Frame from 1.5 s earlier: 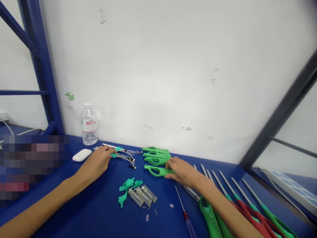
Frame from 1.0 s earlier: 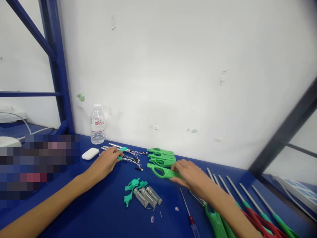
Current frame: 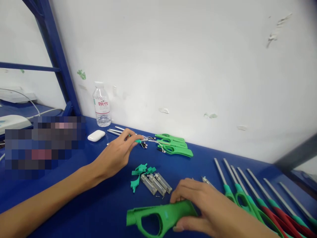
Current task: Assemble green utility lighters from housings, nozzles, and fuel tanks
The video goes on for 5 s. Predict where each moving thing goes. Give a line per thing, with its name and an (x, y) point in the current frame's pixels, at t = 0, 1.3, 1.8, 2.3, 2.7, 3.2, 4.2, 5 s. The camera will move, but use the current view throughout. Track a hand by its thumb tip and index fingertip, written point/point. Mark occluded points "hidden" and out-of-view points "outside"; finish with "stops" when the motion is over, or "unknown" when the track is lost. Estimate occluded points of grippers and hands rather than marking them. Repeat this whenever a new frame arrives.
green lighter housing half (base): (163, 218) (164, 228) stops
green lighter housing half (cover): (177, 151) (186, 164) (194, 168) (194, 168) (189, 166) (194, 169) stops
metal nozzle with teal collar and wires: (137, 141) (138, 147) (138, 147) (140, 148) (142, 152) (150, 166) (162, 187) (163, 191)
left hand: (135, 142)/(144, 139) (141, 147)/(144, 146) (141, 148)/(145, 147) (141, 148)/(147, 147) (142, 152)/(149, 152) (147, 164)/(157, 165) (151, 186)/(169, 185) (152, 192)/(170, 190)
right hand: (173, 235)/(172, 213) (199, 167)/(192, 168) (204, 163)/(195, 162) (205, 156)/(197, 155) (195, 165)/(189, 166) (184, 177)/(176, 163) (174, 192)/(170, 188) (171, 195)/(166, 194)

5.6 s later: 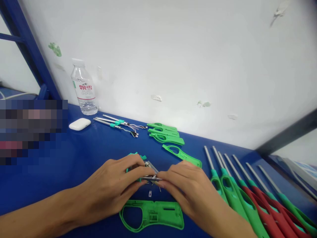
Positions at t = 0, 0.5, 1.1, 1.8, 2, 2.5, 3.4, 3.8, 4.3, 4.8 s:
green lighter housing half (base): (151, 214) (151, 214) (151, 214) (151, 214) (151, 214) (149, 219) (166, 205) (162, 205) stops
metal nozzle with teal collar and wires: (145, 178) (148, 181) (146, 183) (129, 178) (130, 162) (129, 152) (127, 189) (121, 191) (121, 187) (119, 187)
left hand: (140, 175)/(155, 174) (143, 178)/(156, 180) (145, 182)/(158, 181) (141, 174)/(152, 177) (142, 161)/(145, 164) (139, 150)/(140, 149) (123, 186)/(143, 188) (122, 193)/(137, 189) (137, 187)/(136, 197) (140, 197)/(142, 187)
right hand: (158, 182)/(154, 181) (157, 184)/(157, 188) (155, 184)/(154, 188) (162, 172)/(159, 166) (176, 156)/(174, 182) outside/(152, 207) (170, 219)/(172, 203) (166, 214)/(172, 205) (169, 216)/(172, 204) (167, 222)/(174, 212)

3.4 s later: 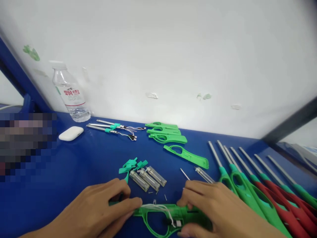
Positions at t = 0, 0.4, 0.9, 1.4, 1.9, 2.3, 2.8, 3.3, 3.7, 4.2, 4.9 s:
green lighter housing half (base): (173, 217) (169, 218) (169, 218) (169, 218) (171, 219) (172, 219) (172, 219) (172, 219) (172, 219) (169, 219) (165, 217)
metal nozzle with teal collar and wires: (126, 207) (120, 209) (118, 208) (117, 205) (116, 205) (117, 207) (117, 207) (117, 207) (117, 207) (117, 207) (116, 205)
teal plastic trigger: (126, 178) (126, 178) (126, 178) (126, 178) (126, 178) (126, 178) (126, 182) (121, 189) (133, 185) (148, 235) (149, 233)
left hand: (121, 203)/(145, 203) (121, 211)/(139, 204) (136, 208)/(137, 216) (142, 214)/(144, 200) (118, 205)/(140, 209) (120, 180)/(133, 175) (125, 179)/(132, 172) (120, 178)/(124, 182) (122, 179)/(122, 184) (124, 214)/(137, 226) (122, 217)/(143, 230)
right hand: (180, 233)/(180, 213) (175, 227)/(180, 216) (178, 229)/(181, 216) (177, 236)/(183, 225) (180, 197)/(182, 204) (190, 175)/(185, 178) (188, 179)/(182, 184) (185, 186)/(180, 192) (182, 189)/(178, 196) (166, 215)/(173, 208) (166, 231)/(167, 223)

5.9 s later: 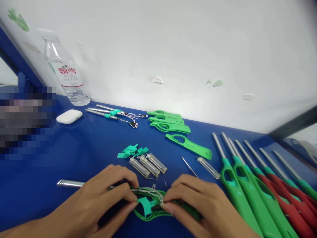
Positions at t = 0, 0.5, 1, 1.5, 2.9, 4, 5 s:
teal plastic trigger: (147, 206) (146, 208) (144, 209) (145, 208) (145, 205) (151, 201) (151, 201)
left hand: (124, 195)/(134, 206) (125, 192)/(135, 206) (126, 194)/(141, 208) (129, 192)/(136, 209) (127, 193)/(142, 193) (110, 188)/(133, 178) unknown
right hand: (164, 205)/(162, 206) (161, 208)/(160, 210) (159, 207)/(156, 210) (145, 209)/(151, 196) (156, 211)/(157, 211) (164, 203)/(164, 211) (167, 201)/(167, 209)

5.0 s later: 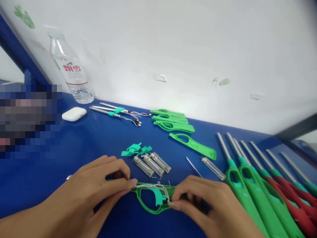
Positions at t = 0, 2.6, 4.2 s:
green lighter housing half (base): (166, 197) (165, 209) (165, 209)
metal nozzle with teal collar and wires: hidden (116, 192) (70, 192)
clear fuel tank: (213, 169) (204, 171) (160, 189)
small pale pink valve clip: hidden (190, 172) (136, 199)
right hand: (172, 200)/(172, 208) (193, 169)/(193, 177) (159, 197)/(147, 190)

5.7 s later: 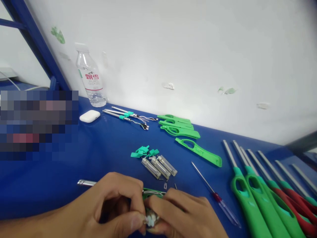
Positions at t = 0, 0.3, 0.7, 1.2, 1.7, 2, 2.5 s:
green lighter housing half (base): (156, 194) (156, 194) (156, 194) (177, 209) (177, 209) (177, 207) (175, 210)
metal nozzle with teal collar and wires: (92, 184) (92, 184) (129, 190) (126, 188) (126, 186) (126, 184) (128, 183)
clear fuel tank: (152, 218) (177, 197) (200, 176) (191, 198) (199, 198) (198, 199) (195, 204)
small pale pink valve clip: (147, 221) (149, 223) (192, 177) (184, 202) (193, 199) (192, 200) (188, 204)
left hand: (137, 217)/(138, 222) (144, 219)/(138, 235) (139, 186)/(152, 186) (145, 190)/(157, 198) (133, 187)/(156, 190) (138, 181)/(154, 192) (142, 180)/(148, 195)

